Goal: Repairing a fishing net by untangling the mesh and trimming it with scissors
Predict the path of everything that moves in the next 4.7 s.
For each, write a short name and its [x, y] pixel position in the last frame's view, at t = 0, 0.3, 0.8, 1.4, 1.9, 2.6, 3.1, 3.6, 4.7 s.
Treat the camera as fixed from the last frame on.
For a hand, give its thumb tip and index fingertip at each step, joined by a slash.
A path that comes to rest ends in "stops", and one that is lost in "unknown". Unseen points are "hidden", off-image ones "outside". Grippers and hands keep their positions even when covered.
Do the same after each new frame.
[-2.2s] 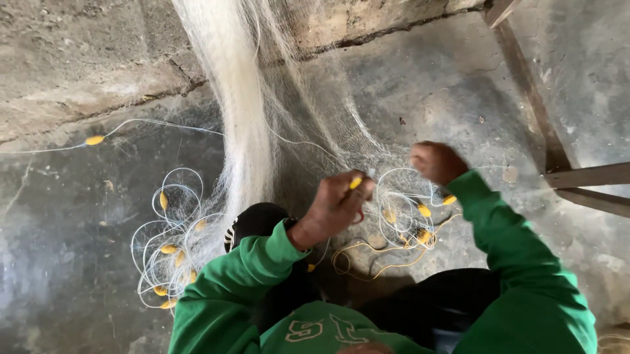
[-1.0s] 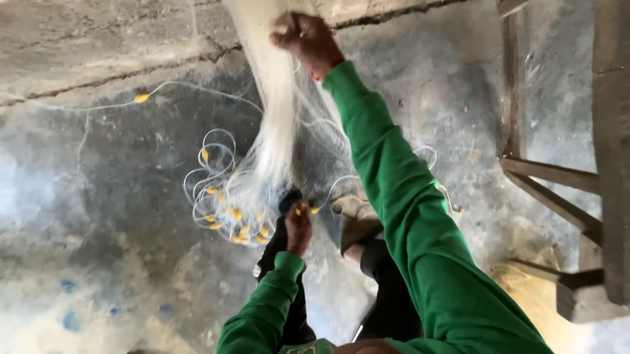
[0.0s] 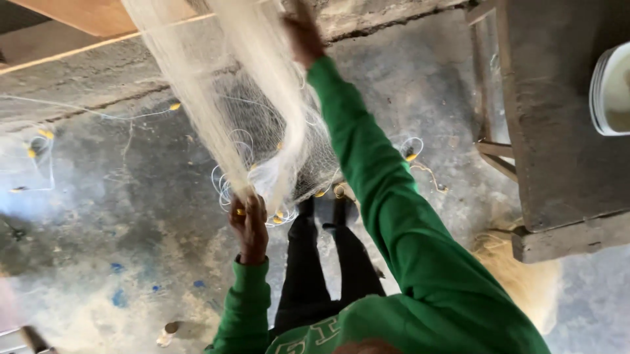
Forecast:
white fishing net with yellow floats: [258, 118] [239, 125] [282, 215] [319, 291] [245, 331] [194, 319] [169, 319] [136, 307] [155, 271]
red-handled scissors: hidden hidden [384, 263] [418, 326] [351, 342] outside [401, 306] hidden hidden
yellow netting needle: [240, 210] [233, 197] hidden hidden hidden [166, 327] [111, 346] outside [78, 350]
left hand: [249, 195]/[257, 200] [263, 195]/[229, 183] [298, 260]/[300, 247] [303, 316]/[320, 301] [239, 347]/outside [191, 333]/[179, 321] [151, 334]/[126, 341] [134, 347]/[134, 340] [129, 344]/[114, 349]
right hand: [282, 28]/[287, 2] [262, 132]/[263, 133] [382, 227]/[362, 215] [380, 339]/[380, 319] [317, 345]/[311, 325] [314, 345]/[305, 339] [388, 276]/[385, 276] outside [269, 219]/[269, 223]

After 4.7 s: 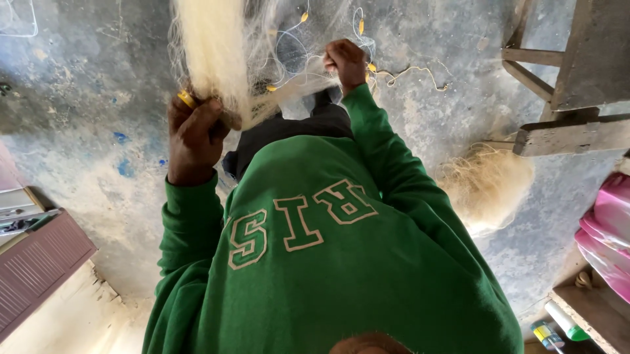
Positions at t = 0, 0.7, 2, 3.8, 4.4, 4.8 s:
white fishing net with yellow floats: [231, 64] [203, 40] [142, 27] [222, 96] [280, 121] [313, 123]
red-handled scissors: hidden hidden outside [265, 124] [295, 132] [313, 151]
yellow netting needle: [187, 99] [162, 78] hidden [172, 116] [223, 159] [292, 162]
left hand: [227, 108]/[218, 105] [212, 67]/[154, 45] [138, 72]/[113, 60] [205, 112]/[198, 106] [253, 147]/[247, 140] [308, 157]/[295, 168]
right hand: [328, 47]/[327, 51] [211, 112]/[211, 119] outside [277, 117]/[280, 111] [320, 135]/[321, 129] [340, 146]/[337, 141]

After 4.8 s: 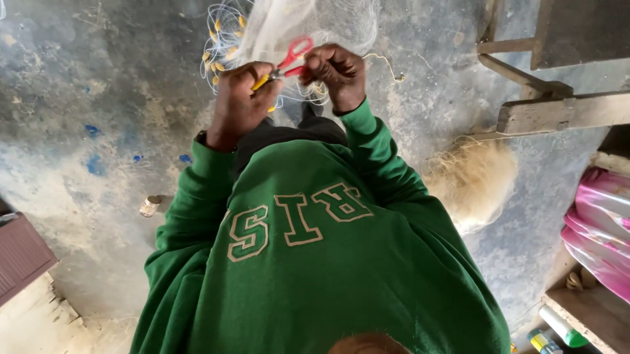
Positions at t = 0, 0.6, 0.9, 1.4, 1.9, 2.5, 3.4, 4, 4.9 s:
white fishing net with yellow floats: [281, 31] [293, 41] [298, 43] [289, 52] [304, 46] [305, 38] [299, 44] [298, 47] [300, 60]
red-handled scissors: [282, 69] [271, 67] [309, 81] [315, 84] [315, 94] [316, 94] [282, 78] [295, 93] [325, 100]
yellow netting needle: [260, 83] [225, 81] [262, 95] [209, 84] [276, 116] [282, 99] [252, 96] [260, 103] [278, 114]
left hand: [278, 79]/[263, 90] [255, 74]/[257, 100] [287, 87]/[285, 107] [239, 75]/[238, 80] [303, 94]/[295, 88] [310, 97]/[307, 107] [276, 82]/[281, 92] [289, 98]/[291, 108] [316, 115]/[314, 112]
right hand: [311, 61]/[308, 57] [404, 19]/[405, 23] [330, 69]/[321, 51] [337, 52]/[335, 69] [312, 69]/[337, 78] [345, 64]/[343, 77] [376, 49]/[374, 47] [323, 91]/[316, 57] [332, 98]/[322, 97]

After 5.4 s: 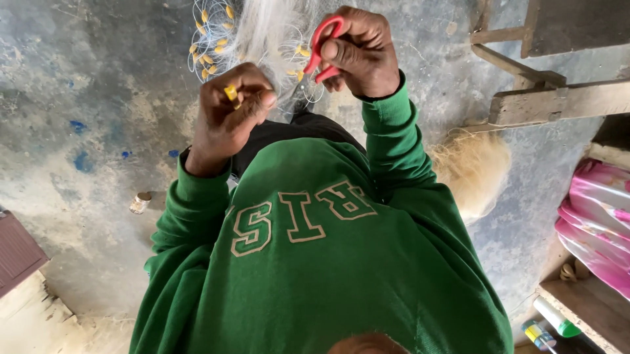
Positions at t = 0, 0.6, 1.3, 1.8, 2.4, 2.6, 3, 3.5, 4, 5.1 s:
white fishing net with yellow floats: [268, 39] [261, 21] [272, 30] [271, 30] [267, 29] [263, 20] [271, 17] [264, 15] [251, 12] [263, 8]
red-handled scissors: [309, 73] [277, 79] [257, 79] [258, 82] [272, 99] [253, 76] [264, 58] [267, 57] [245, 48] [246, 44]
yellow netting needle: [232, 94] [247, 81] [223, 80] [219, 81] [225, 105] [195, 76] [212, 60] [205, 68] [177, 65] [215, 65]
left hand: [274, 92]/[271, 104] [281, 73]/[275, 85] [260, 69]/[248, 79] [260, 72]/[246, 87] [275, 99]/[269, 98] [240, 73]/[244, 73] [249, 55]/[258, 50] [251, 55]/[260, 66] [216, 45]/[221, 57] [253, 49]/[243, 57]
right hand: [320, 48]/[316, 49] [294, 57]/[281, 37] [312, 51]/[300, 46] [302, 73]/[288, 65] [286, 58]/[297, 59] [279, 78]/[280, 61] [322, 59]/[318, 37] [317, 35]/[312, 41] [316, 23]/[318, 26] [257, 59]/[266, 44]

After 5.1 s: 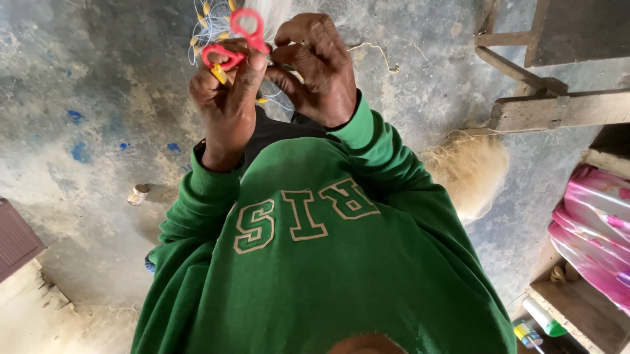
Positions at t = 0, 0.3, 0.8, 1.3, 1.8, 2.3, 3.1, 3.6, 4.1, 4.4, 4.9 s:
white fishing net with yellow floats: [270, 18] [273, 23] [265, 28] [257, 25] [262, 24] [270, 27] [282, 29] [271, 30] [273, 31] [285, 28] [279, 32]
red-handled scissors: [251, 54] [257, 58] [261, 54] [247, 49] [253, 53] [284, 52] [301, 65] [286, 64] [283, 73] [301, 63] [295, 61]
yellow netting needle: [219, 74] [215, 73] [196, 72] [191, 85] [214, 89] [228, 63] [263, 73] [252, 85] [225, 83] [184, 58] [244, 64]
left hand: [257, 58]/[247, 66] [253, 61]/[245, 59] [237, 53]/[248, 72] [228, 58]/[225, 62] [247, 62]/[244, 61] [279, 77]/[283, 60] [303, 82]/[287, 70] [271, 62]/[269, 72] [247, 48]/[236, 66] [221, 47]/[225, 61] [293, 81]/[273, 67]
right hand: [262, 70]/[272, 54] [285, 55]/[276, 61] [309, 32]/[304, 32] [284, 55]/[288, 26] [276, 61]/[266, 48] [264, 107]/[256, 85] [322, 63]/[334, 72] [313, 63]/[320, 69] [309, 78]/[312, 81] [329, 66]/[329, 69] [324, 63]/[321, 65]

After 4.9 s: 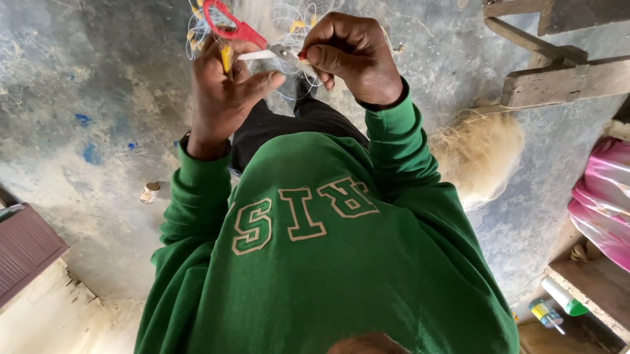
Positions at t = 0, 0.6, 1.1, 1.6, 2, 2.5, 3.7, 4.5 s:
white fishing net with yellow floats: [260, 22] [265, 21] [255, 19] [263, 20] [274, 24] [260, 27] [246, 34] [254, 31]
red-handled scissors: [278, 51] [276, 42] [271, 70] [278, 76] [278, 73] [287, 71] [280, 60] [271, 99]
yellow netting needle: [226, 59] [213, 52] [206, 63] [208, 63] [221, 98] [237, 104] [171, 70] [233, 103]
left hand: [279, 73]/[257, 59] [254, 50]/[243, 61] [248, 64]/[245, 65] [242, 54]/[231, 61] [258, 89]/[253, 70] [264, 81]/[255, 86] [208, 72]/[201, 76] [260, 101]/[252, 93]
right hand: [308, 51]/[306, 54] [304, 51]/[297, 42] [286, 84]/[284, 80] [294, 84]/[283, 81] [291, 94]/[275, 70] [288, 87]/[289, 80] [291, 75]/[282, 63] [284, 105]/[267, 101]

